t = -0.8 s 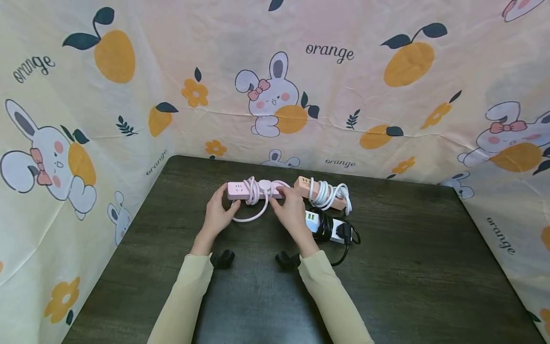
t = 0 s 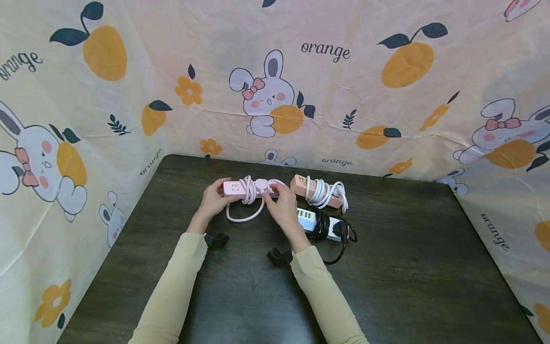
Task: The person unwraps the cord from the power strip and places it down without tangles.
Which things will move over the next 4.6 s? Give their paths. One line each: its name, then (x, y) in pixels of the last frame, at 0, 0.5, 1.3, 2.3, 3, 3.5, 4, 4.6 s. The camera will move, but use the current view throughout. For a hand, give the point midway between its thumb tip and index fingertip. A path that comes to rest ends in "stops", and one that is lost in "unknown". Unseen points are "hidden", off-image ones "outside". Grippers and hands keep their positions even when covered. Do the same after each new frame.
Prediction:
pink power strip with cord: (253, 189) (251, 194) (246, 207) (272, 213) (296, 220) stops
left hand: (234, 188) (233, 194) (226, 210) (250, 214) (273, 220) stops
right hand: (266, 190) (266, 190) (273, 195) (288, 205) (302, 217) (307, 224) stops

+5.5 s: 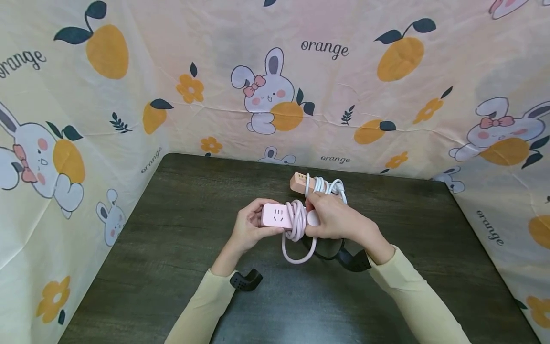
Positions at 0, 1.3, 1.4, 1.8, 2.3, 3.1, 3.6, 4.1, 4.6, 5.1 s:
pink power strip with cord: (300, 217) (297, 217) (293, 214) (291, 206) (289, 197) (284, 196) (272, 187) (269, 185) (275, 187) (285, 189)
left hand: (279, 218) (274, 218) (271, 216) (267, 208) (261, 200) (257, 199) (243, 192) (240, 191) (244, 192) (254, 191)
right hand: (308, 221) (308, 217) (307, 214) (307, 230) (338, 243) (424, 197) (458, 244) (433, 271) (417, 283) (414, 291)

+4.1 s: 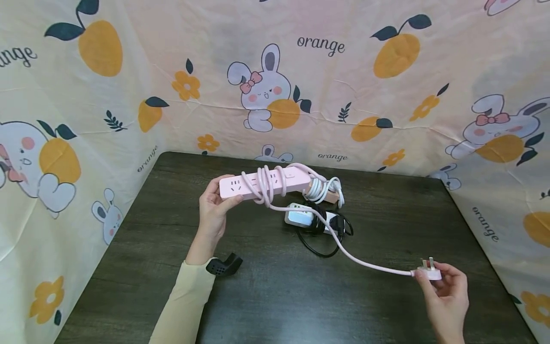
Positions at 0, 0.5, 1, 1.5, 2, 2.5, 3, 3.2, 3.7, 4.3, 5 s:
pink power strip with cord: (266, 183) (272, 185) (282, 187) (293, 188) (299, 188) (292, 189) (295, 198) (294, 201) (287, 186) (283, 186) (275, 179)
left hand: (237, 188) (240, 189) (250, 189) (264, 185) (269, 185) (263, 186) (266, 193) (268, 195) (259, 186) (251, 185) (246, 181)
right hand: (429, 268) (413, 280) (410, 288) (389, 280) (333, 226) (319, 221) (348, 198) (361, 196) (358, 244) (371, 208) (407, 234)

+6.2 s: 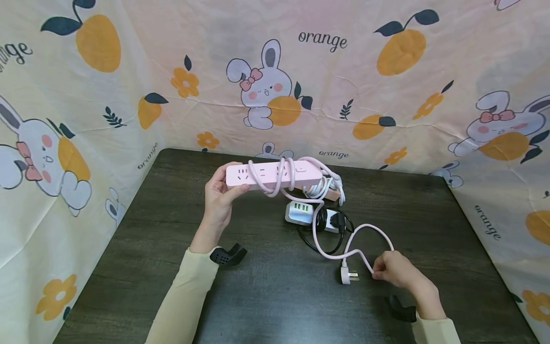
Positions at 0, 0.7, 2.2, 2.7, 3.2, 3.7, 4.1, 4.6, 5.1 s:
pink power strip with cord: (274, 175) (275, 176) (278, 184) (279, 184) (273, 175) (276, 181) (281, 188) (282, 190) (277, 181)
left hand: (245, 175) (245, 175) (247, 179) (249, 181) (242, 174) (245, 178) (250, 182) (255, 185) (250, 178)
right hand: (374, 278) (369, 259) (333, 187) (354, 186) (337, 220) (336, 198) (361, 176) (385, 178) (351, 221)

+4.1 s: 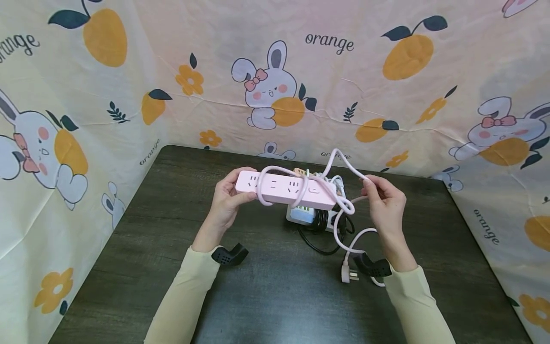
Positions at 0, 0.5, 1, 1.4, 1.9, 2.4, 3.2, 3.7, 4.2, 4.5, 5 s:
pink power strip with cord: (285, 189) (287, 192) (282, 183) (275, 179) (264, 176) (260, 172) (267, 175) (272, 179) (281, 180) (283, 181) (280, 187)
left hand: (255, 184) (260, 186) (255, 180) (248, 176) (236, 174) (232, 172) (238, 173) (244, 176) (251, 176) (253, 177) (251, 181)
right hand: (364, 179) (390, 182) (355, 224) (343, 226) (360, 223) (387, 230) (409, 238) (400, 257) unknown

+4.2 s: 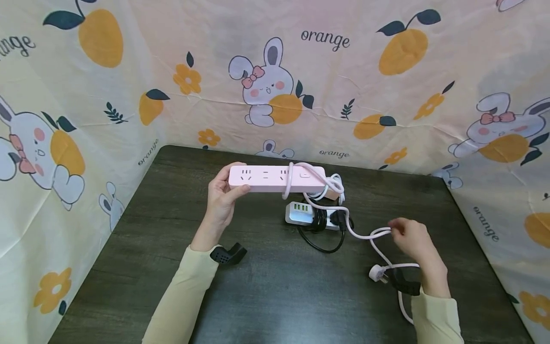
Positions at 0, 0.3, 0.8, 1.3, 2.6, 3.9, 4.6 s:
pink power strip with cord: (278, 179) (279, 179) (277, 186) (272, 178) (238, 179) (173, 178) (178, 184)
left hand: (248, 175) (249, 176) (248, 179) (244, 176) (208, 174) (148, 180) (154, 185)

